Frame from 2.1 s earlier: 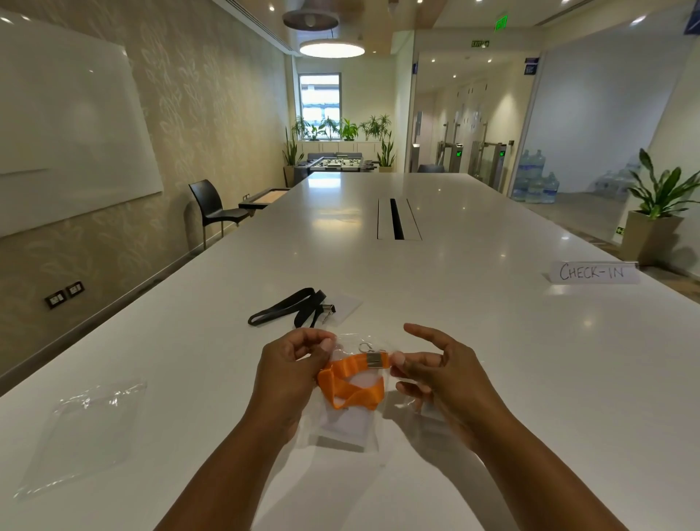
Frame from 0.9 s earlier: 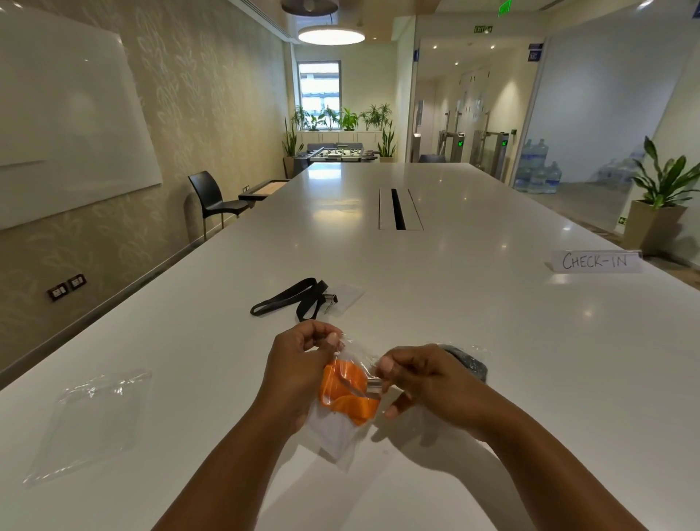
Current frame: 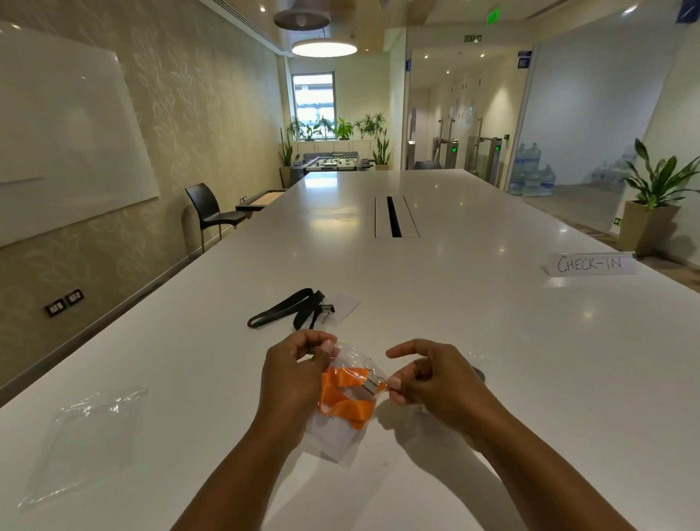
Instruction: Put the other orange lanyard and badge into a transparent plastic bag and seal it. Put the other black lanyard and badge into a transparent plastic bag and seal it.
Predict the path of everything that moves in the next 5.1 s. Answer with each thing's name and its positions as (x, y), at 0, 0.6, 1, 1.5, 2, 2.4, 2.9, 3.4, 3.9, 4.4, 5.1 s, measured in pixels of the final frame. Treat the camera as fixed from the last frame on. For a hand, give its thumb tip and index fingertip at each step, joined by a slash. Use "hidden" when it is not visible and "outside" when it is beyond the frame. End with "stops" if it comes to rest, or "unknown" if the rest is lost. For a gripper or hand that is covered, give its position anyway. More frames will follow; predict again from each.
clear bag with orange lanyard and badge: (345, 401) (350, 407) (344, 407) (340, 408) (348, 421) (352, 436) (351, 438) (334, 420) (322, 418) (391, 384) (421, 402)
left hand: (328, 339)/(330, 335) (335, 347)/(333, 331) (329, 336)/(328, 320) (329, 332)/(333, 321) (351, 343)/(361, 343) (366, 355)/(377, 348) (367, 358)/(375, 351) (324, 327)/(327, 350) (304, 324)/(305, 357) (332, 328)/(335, 339) (351, 362)/(345, 366)
right hand: (385, 379)/(386, 354) (400, 368)/(381, 362) (373, 356)/(359, 373) (378, 355)/(357, 377) (370, 392)/(355, 387) (367, 402)/(353, 392) (367, 398)/(355, 394) (353, 412)/(339, 404) (343, 384)/(340, 380) (419, 353)/(425, 335) (428, 373)/(443, 341)

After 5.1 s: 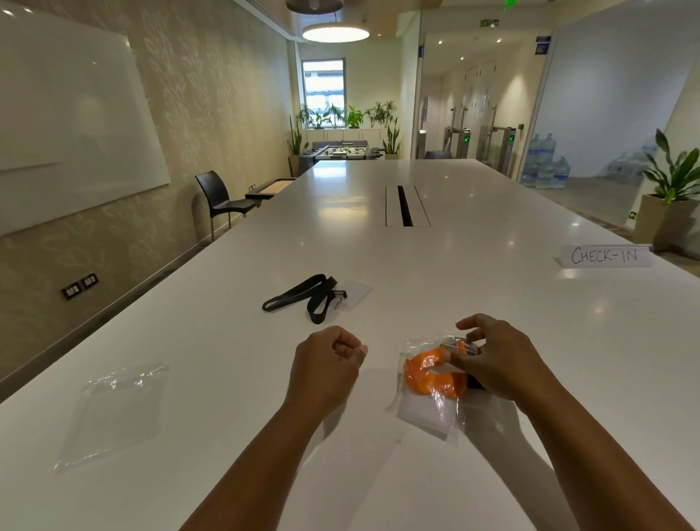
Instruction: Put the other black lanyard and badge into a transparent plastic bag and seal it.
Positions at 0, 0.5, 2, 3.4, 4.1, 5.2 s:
black lanyard with white badge: (320, 292) (320, 292) (324, 291) (374, 344) (318, 299) (340, 310)
left hand: (365, 345)/(360, 348) (343, 331)/(342, 332) (324, 303)/(303, 306) (359, 339)/(361, 339) (308, 300)/(306, 311) (330, 309)/(321, 311)
right hand: (440, 357)/(456, 327) (393, 332)/(391, 306) (330, 282)/(354, 231) (379, 294)/(364, 293) (331, 346)/(327, 356) (355, 326)/(356, 316)

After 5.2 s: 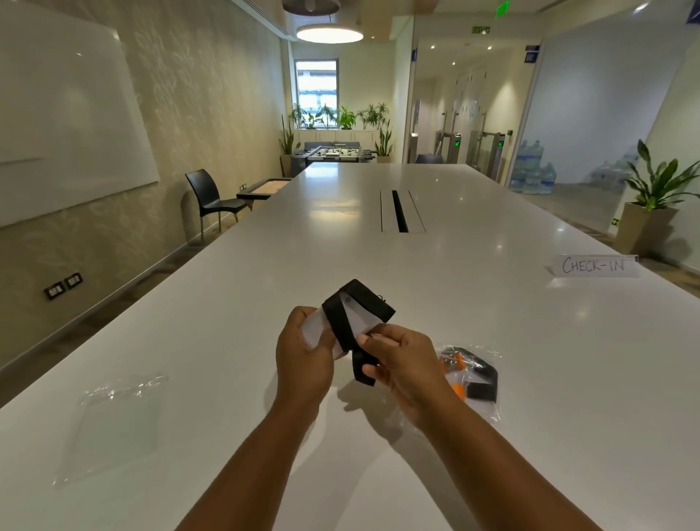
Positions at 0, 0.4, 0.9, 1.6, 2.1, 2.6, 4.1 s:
black lanyard with white badge: (346, 322) (347, 324) (357, 353) (360, 345) (371, 336) (376, 334) (372, 362)
transparent plastic bag: (113, 427) (113, 427) (113, 427) (132, 416) (277, 384) (278, 366) (338, 319)
left hand: (335, 320)/(326, 322) (337, 328)/(330, 326) (345, 347)/(351, 344) (236, 370)/(168, 361) (340, 382)/(326, 367) (317, 366)/(317, 368) (356, 335)/(360, 326)
right hand: (360, 338)/(360, 328) (362, 332)/(369, 319) (369, 352)/(360, 320) (373, 342)/(370, 319) (385, 333)/(388, 310) (389, 329)/(394, 308) (366, 340)/(377, 310)

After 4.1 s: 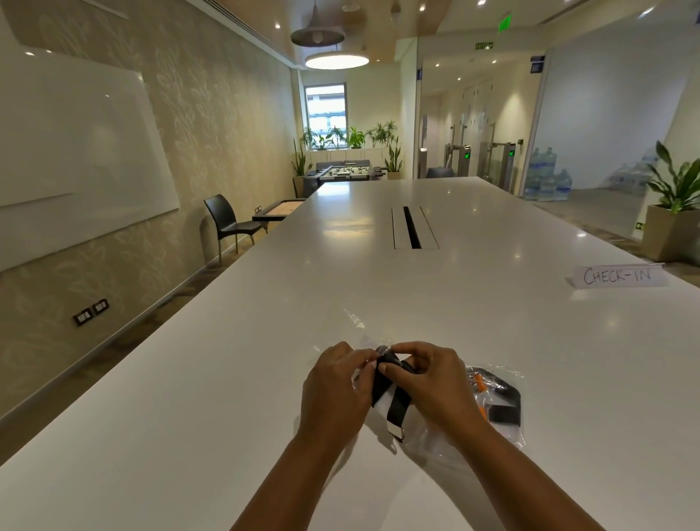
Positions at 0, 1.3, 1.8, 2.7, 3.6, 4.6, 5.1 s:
black lanyard with white badge: (388, 385) (401, 342) (386, 358) (382, 359) (357, 348) (384, 352) (380, 364)
transparent plastic bag: (352, 345) (387, 309) (371, 339) (368, 344) (337, 338) (376, 341) (370, 350)
left hand: (371, 358)/(375, 348) (375, 358)/(385, 358) (392, 363)/(389, 358) (375, 365)/(384, 363) (354, 356)/(364, 354) (382, 371)/(374, 339) (378, 381)/(375, 342)
right hand: (382, 363)/(392, 332) (408, 341)/(404, 333) (387, 346)/(396, 348) (382, 362)/(394, 339) (362, 378)/(364, 372) (388, 363)/(405, 335) (377, 381)/(398, 338)

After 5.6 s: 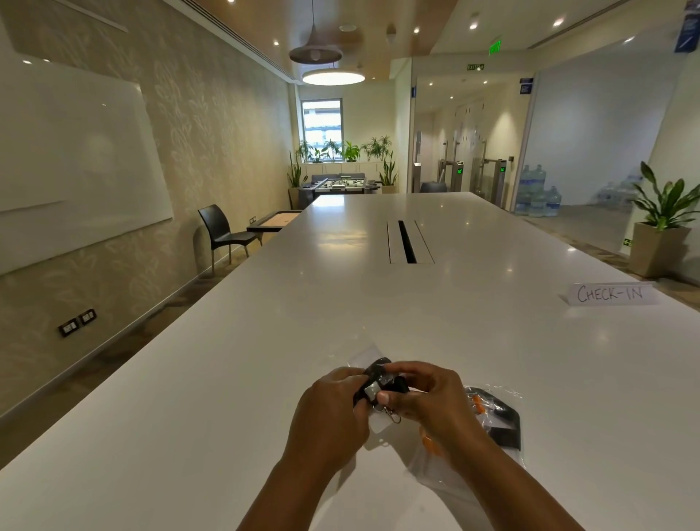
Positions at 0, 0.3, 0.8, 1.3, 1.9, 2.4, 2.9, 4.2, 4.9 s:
black lanyard with white badge: (378, 380) (378, 374) (373, 379) (381, 373) (406, 365) (424, 368) (393, 360) (374, 385) (377, 416)
transparent plastic bag: (367, 369) (368, 365) (366, 366) (370, 362) (395, 354) (416, 360) (391, 355) (372, 385) (377, 414)
left hand: (372, 391)/(380, 367) (369, 396)/(381, 365) (360, 387)/(369, 378) (365, 381)/(371, 373) (403, 402)/(404, 390) (422, 402)/(422, 399) (400, 388)/(362, 347) (347, 380)/(344, 382) (345, 360)/(342, 357)
right hand: (378, 402)/(385, 371) (382, 400)/(384, 383) (380, 403)/(381, 389) (375, 400)/(382, 388) (409, 373)/(436, 361) (445, 380)/(444, 382) (406, 373)/(413, 356) (394, 396)/(374, 383) (398, 367)/(399, 364)

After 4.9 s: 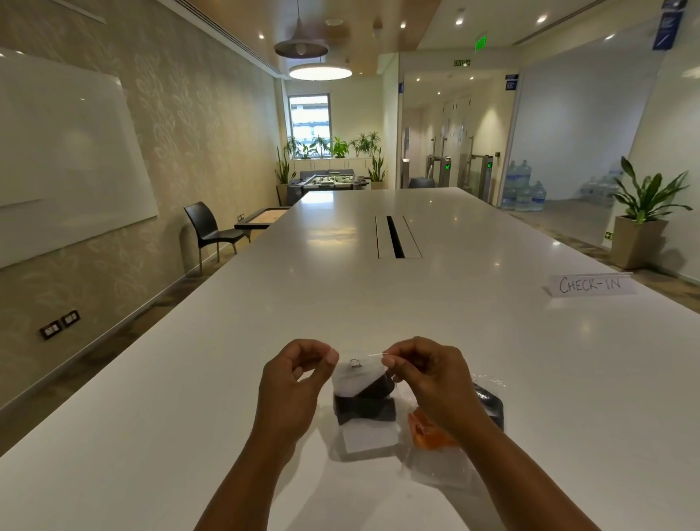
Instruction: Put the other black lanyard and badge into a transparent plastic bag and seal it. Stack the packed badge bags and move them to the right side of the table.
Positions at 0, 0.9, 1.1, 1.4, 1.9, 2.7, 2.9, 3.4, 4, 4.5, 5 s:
clear bag with orange lanyard and badge: (435, 438) (435, 438) (435, 438) (435, 438) (435, 438) (435, 438) (435, 438) (435, 438) (448, 446) (453, 422) (426, 412)
black lanyard with white badge: (364, 407) (358, 430) (358, 426) (356, 415) (362, 414) (347, 440) (356, 441) (371, 432) (357, 409) (404, 434) (386, 418)
transparent plastic bag: (364, 405) (359, 426) (358, 422) (356, 409) (362, 409) (347, 435) (356, 438) (371, 429) (354, 405) (399, 431) (383, 417)
left hand: (332, 353)/(329, 350) (326, 381)/(332, 387) (321, 377)/(331, 378) (317, 366)/(325, 353) (339, 371)/(346, 363) (314, 376)/(319, 383) (329, 374)/(331, 374) (362, 373)/(355, 365) (360, 376)/(361, 381) (398, 393)/(393, 389) (391, 393)/(387, 389)
right hand: (384, 359)/(385, 355) (381, 373)/(375, 371) (384, 368)/(389, 348) (389, 365)/(397, 337) (378, 368)/(378, 371) (362, 377)/(362, 383) (361, 379)/(365, 388) (375, 369)/(377, 376) (451, 372)/(474, 381) (437, 422)/(443, 381) (424, 379)/(447, 364)

